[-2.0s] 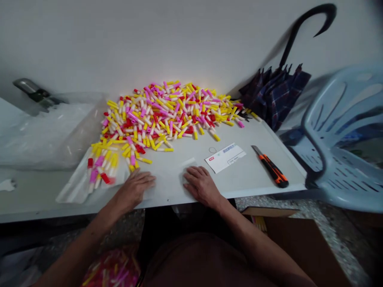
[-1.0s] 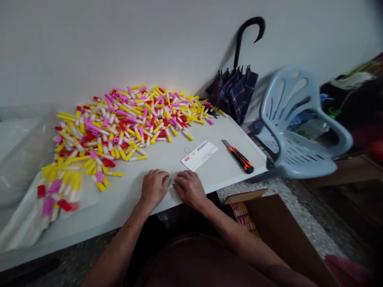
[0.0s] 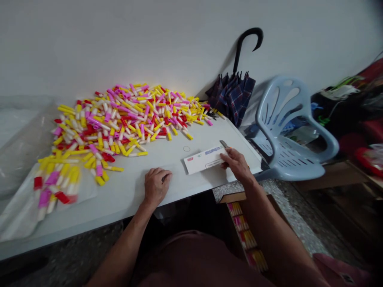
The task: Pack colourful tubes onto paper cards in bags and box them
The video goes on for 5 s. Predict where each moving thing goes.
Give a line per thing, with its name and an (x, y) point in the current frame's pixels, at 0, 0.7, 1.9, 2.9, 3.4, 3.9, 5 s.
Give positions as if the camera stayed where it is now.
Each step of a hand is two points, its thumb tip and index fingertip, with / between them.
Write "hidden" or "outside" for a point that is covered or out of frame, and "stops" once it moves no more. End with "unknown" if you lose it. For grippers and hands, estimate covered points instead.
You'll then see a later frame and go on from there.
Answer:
white printed paper card: (205, 159) (201, 170) (182, 172) (179, 173) (176, 174) stops
clear plastic bag: (160, 180) (160, 181) (152, 181) (151, 182) stops
yellow-capped white tube: (187, 134) (187, 134) (187, 134) (195, 171) (180, 172) (179, 172) (169, 180)
right hand: (220, 154)/(221, 152) (218, 171)/(221, 170) (194, 153)/(198, 154) (194, 172)/(198, 174) (179, 174)/(182, 176) (182, 173)/(180, 173) (176, 182)/(179, 173)

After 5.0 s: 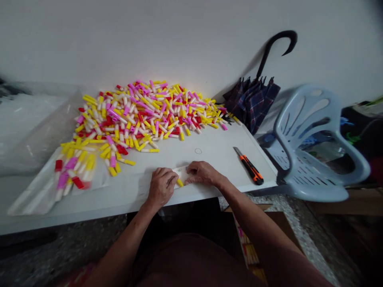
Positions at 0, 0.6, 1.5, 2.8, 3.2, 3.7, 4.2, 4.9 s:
yellow-capped white tube: (178, 181) (177, 180) (186, 169) (186, 177) (182, 177) (177, 175) (175, 175) (175, 181)
right hand: (184, 184)/(189, 175) (189, 172)/(186, 166) (194, 167)/(193, 168) (190, 182)/(193, 178) (188, 179)/(184, 177) (186, 181)/(184, 181) (188, 185)/(179, 177) (182, 191)/(175, 178)

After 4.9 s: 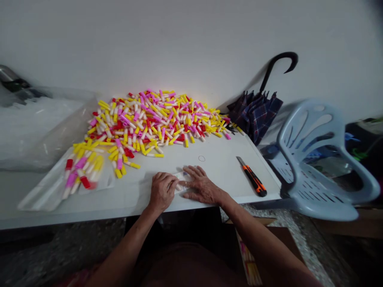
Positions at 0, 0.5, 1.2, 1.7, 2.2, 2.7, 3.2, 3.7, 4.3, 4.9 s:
clear plastic bag: (159, 187) (158, 187) (158, 187) (158, 187) (157, 189) (157, 189) (156, 189) (149, 191) stops
yellow-capped white tube: (191, 137) (191, 137) (201, 162) (180, 180) (180, 174) (176, 186) hidden hidden hidden hidden
yellow-capped white tube: (186, 140) (186, 140) (186, 140) (186, 140) (186, 140) (186, 140) (186, 140) (186, 140) (190, 137) (189, 167)
right hand: (184, 197)/(178, 183) (192, 150)/(190, 148) (205, 156)/(204, 154) (186, 184)/(183, 185) (186, 178)/(185, 173) (183, 186)/(179, 188) (181, 187)/(179, 174) (172, 191)/(172, 168) (189, 141)/(192, 142) (191, 165)/(189, 162)

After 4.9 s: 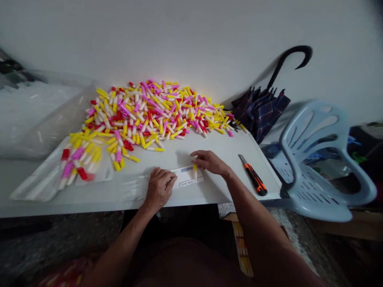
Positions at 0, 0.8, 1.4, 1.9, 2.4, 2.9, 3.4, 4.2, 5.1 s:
white printed paper card: (187, 176) (185, 174) (179, 175) (179, 175) (185, 174) (186, 173) (183, 171) (180, 175) (186, 174)
yellow-capped white tube: (194, 163) (181, 175) (176, 178) hidden hidden hidden hidden hidden hidden
red-capped white tube: hidden hidden hidden hidden (204, 131) (201, 163) (177, 178) (178, 179) hidden
right hand: (192, 161)/(190, 158) (187, 178)/(191, 182) (177, 183)/(181, 176) (173, 186)/(174, 158) (203, 133)/(205, 133) (207, 167)/(209, 171) (184, 182)/(181, 184) (176, 186)/(183, 177) (203, 125)/(202, 121)

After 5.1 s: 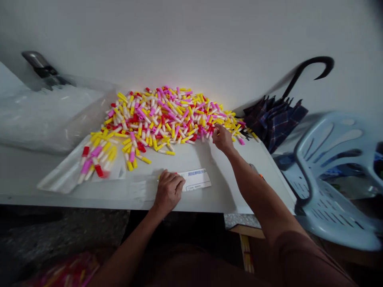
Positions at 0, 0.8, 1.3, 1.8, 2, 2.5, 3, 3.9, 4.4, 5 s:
red-capped white tube: (214, 131) (185, 181) (184, 182) (181, 179) hidden hidden hidden hidden hidden hidden
pink-capped white tube: hidden hidden hidden (203, 136) (203, 136) (203, 136) (204, 136) (183, 181) (185, 179) hidden
right hand: (214, 132)/(214, 127) (193, 187)/(188, 188) (192, 189)/(185, 192) (194, 185)/(188, 169) (190, 190)/(186, 170) (189, 189)/(182, 174) (204, 139)/(204, 144) (191, 187)/(190, 191) (194, 194)/(184, 190) (221, 145)/(221, 147)

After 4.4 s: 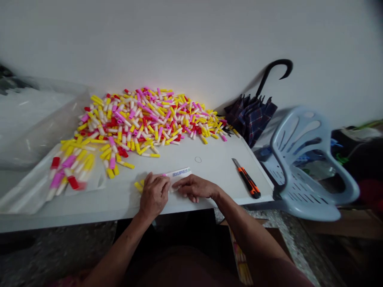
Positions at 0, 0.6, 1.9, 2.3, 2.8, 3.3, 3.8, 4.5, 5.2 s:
yellow-capped white tube: (140, 188) (140, 188) (140, 188) (141, 188) (138, 188) (139, 190) (138, 191) (136, 199) (142, 201)
yellow-capped white tube: (203, 139) (204, 140) (201, 176) (184, 181) (175, 181) (173, 183) (172, 183) (167, 183) (169, 181)
left hand: (169, 182)/(171, 183) (168, 182)/(171, 182) (168, 181)/(170, 183) (168, 182)/(171, 183) (168, 182)/(171, 183) (170, 180)/(171, 178) (170, 180)/(170, 184) (168, 182)/(170, 185) (153, 161)/(153, 167)
right hand: (180, 194)/(171, 192) (206, 143)/(206, 145) (203, 166)/(201, 168) (184, 178)/(186, 174) (183, 184)/(187, 189) (180, 187)/(176, 188) (180, 189)/(178, 193) (174, 196)/(171, 184) (177, 182)/(174, 182)

